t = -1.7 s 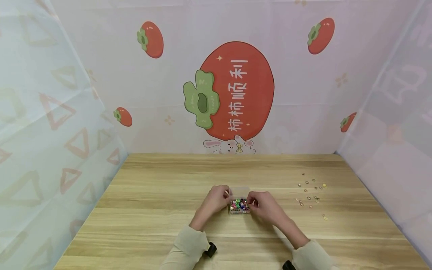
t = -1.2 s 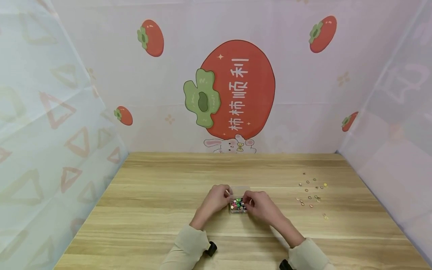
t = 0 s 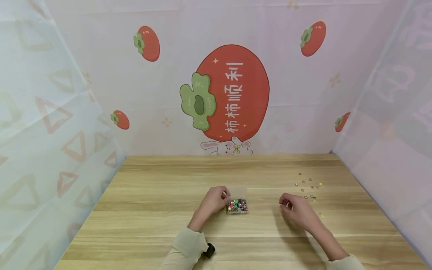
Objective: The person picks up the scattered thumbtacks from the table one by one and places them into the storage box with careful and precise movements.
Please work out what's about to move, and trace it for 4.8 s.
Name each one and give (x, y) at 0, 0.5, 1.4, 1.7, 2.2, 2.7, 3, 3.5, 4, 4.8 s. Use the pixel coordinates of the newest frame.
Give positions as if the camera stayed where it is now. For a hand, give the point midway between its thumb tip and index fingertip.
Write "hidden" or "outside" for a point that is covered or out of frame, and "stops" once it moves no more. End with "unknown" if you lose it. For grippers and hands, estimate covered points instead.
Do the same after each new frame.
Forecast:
yellow thumbtack: (322, 217) hidden hidden hidden (320, 213) (321, 209) (318, 206) (302, 205) (285, 202) (265, 199)
right hand: (279, 206) (301, 210) (320, 216) (321, 216) (320, 215) (323, 211) (320, 209) (302, 208) (284, 204) (263, 200)

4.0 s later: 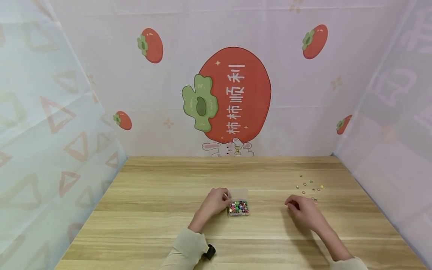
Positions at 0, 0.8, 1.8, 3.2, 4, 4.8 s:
yellow thumbtack: (286, 204) (266, 200) (249, 200) hidden hidden hidden
right hand: (285, 206) (264, 202) (246, 204) (270, 202) (307, 208) (315, 214)

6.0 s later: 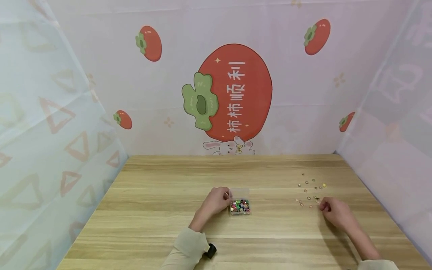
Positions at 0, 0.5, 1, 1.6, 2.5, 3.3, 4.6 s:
pale round thumbtack: (320, 208) (323, 211) (317, 207) (298, 204) (266, 202) (243, 199) hidden
right hand: (322, 212) (323, 212) (316, 210) (297, 207) (263, 203) (240, 200) (293, 201)

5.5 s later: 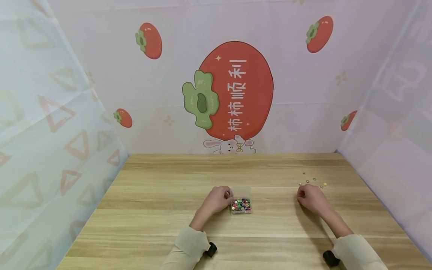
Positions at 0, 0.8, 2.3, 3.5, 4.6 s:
white thumbtack: (298, 198) (296, 198) (255, 201) hidden hidden
right hand: (296, 200) (296, 199) (254, 204) (264, 203) (300, 205)

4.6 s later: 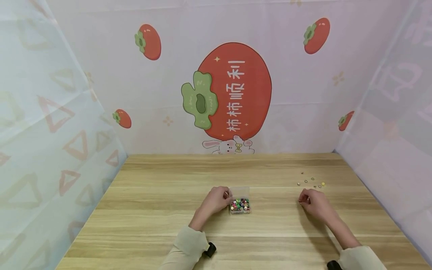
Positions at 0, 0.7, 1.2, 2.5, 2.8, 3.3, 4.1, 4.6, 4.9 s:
gold-rimmed thumbtack: hidden (302, 202) (299, 200) (281, 199) (274, 199) (259, 202) (244, 200) hidden hidden
right hand: (299, 205) (300, 203) (298, 202) (280, 200) (273, 201) (257, 204) (241, 204) (246, 204) (257, 204)

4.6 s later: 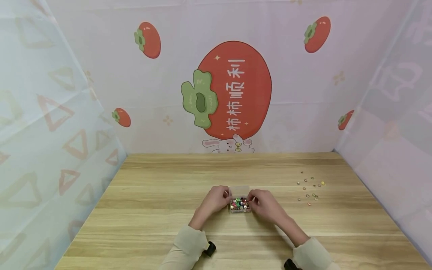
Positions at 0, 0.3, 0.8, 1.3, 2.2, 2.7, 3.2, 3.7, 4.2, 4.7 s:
gold-rimmed pale thumbtack: (299, 199) (299, 199) hidden hidden (300, 200) (299, 201) (290, 201) (274, 200) (257, 200) (244, 200)
right hand: (246, 204) (257, 204) (279, 201) (295, 200) (299, 201) (300, 203) (289, 204) (273, 201) (256, 202) (242, 203)

